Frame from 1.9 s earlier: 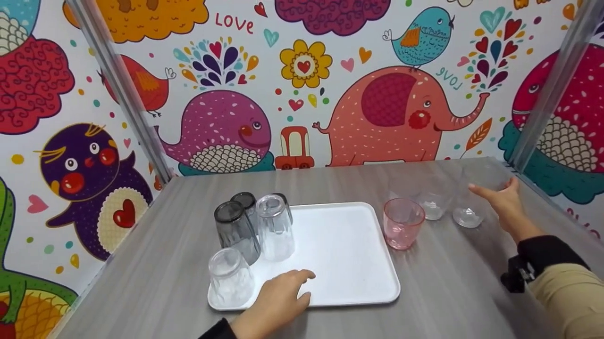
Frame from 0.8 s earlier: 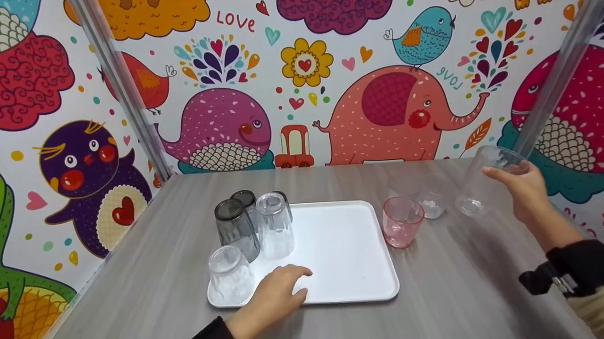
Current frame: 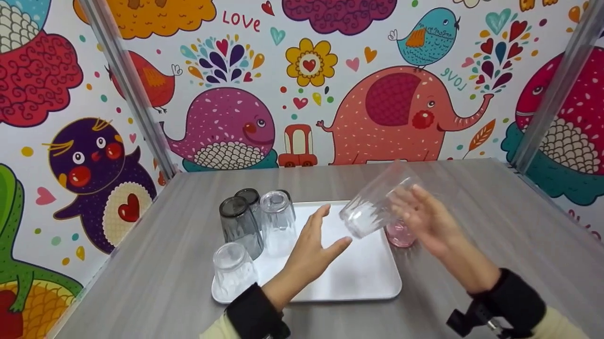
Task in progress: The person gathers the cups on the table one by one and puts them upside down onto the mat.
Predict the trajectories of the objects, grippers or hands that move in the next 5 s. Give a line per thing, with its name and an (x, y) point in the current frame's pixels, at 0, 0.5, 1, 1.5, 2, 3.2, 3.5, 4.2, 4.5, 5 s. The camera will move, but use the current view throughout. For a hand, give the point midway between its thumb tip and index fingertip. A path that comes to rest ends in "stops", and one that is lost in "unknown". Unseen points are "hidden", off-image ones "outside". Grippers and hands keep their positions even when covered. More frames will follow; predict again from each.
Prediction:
tall clear glass: (379, 201) (353, 217) (348, 212) (311, 229) (283, 263) (276, 244) stops
left hand: (340, 226) (344, 232) (336, 230) (294, 235) (281, 248) (312, 238) (332, 234) (341, 249) (343, 254) (343, 258)
right hand: (408, 187) (378, 209) (377, 207) (454, 187) (496, 194) (491, 200) (462, 197) (444, 192) stops

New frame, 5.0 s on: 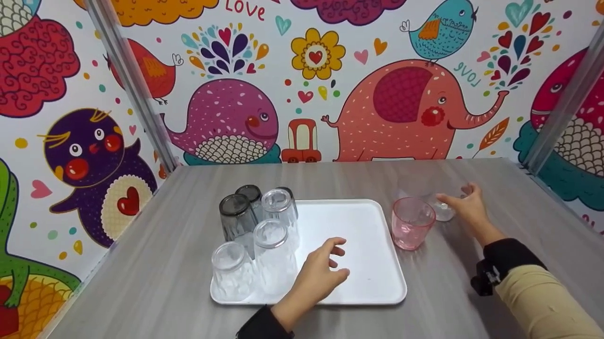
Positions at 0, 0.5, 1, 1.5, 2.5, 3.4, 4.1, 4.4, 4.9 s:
short clear glass: (446, 200) (427, 199) (403, 197) (370, 215) (349, 192) (323, 268) (321, 279) (319, 281) (319, 275)
left hand: (347, 261) (347, 254) (360, 234) (365, 223) (340, 196) (324, 258) (325, 271) (328, 273) (393, 207)

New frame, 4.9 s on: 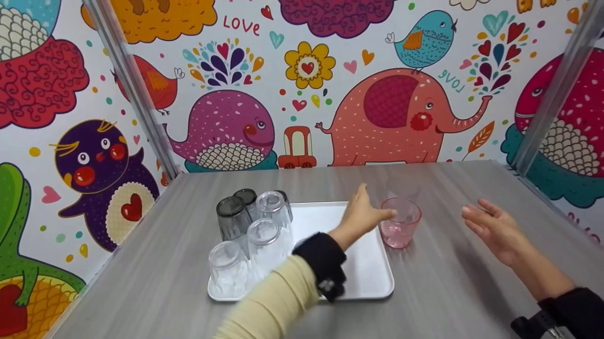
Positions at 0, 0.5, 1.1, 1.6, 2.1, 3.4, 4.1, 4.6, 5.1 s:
pink glass: (400, 222) (401, 220) (401, 218) (397, 214) (383, 203) (362, 206) (356, 184) (313, 224) (308, 229)
left hand: (379, 205) (390, 222) (400, 221) (394, 214) (372, 200) (351, 204) (368, 236) unknown
right hand: (475, 208) (479, 210) (487, 215) (488, 215) (467, 207) (371, 211) (366, 189) (318, 213) (308, 231)

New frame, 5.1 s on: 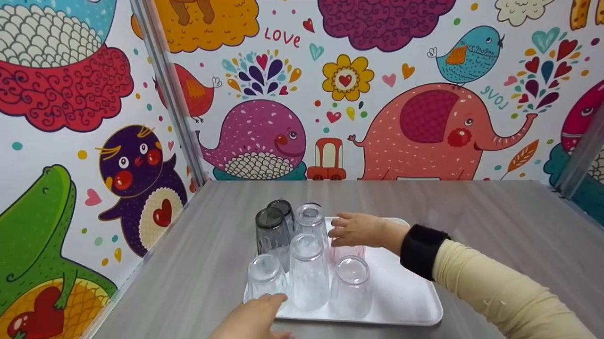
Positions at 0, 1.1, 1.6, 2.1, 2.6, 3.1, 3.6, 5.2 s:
frosted textured cup: (444, 215) (444, 215) (444, 215) (441, 216) (440, 215) (439, 215) (438, 198) (420, 198)
left hand: (288, 322) (295, 259) (301, 266) (302, 268) (301, 267) (300, 266) (297, 265) (405, 199)

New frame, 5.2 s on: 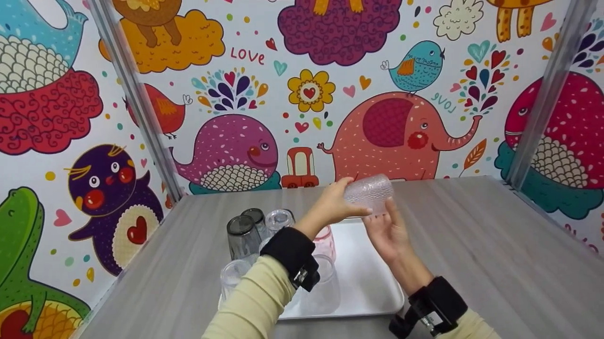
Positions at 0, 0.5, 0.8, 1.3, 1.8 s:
frosted textured cup: (369, 195) (370, 196) (365, 230) (366, 282) hidden
left hand: (362, 198) (360, 201) (360, 229) (362, 279) unknown
right hand: (382, 196) (393, 192) (419, 202) (463, 237) unknown

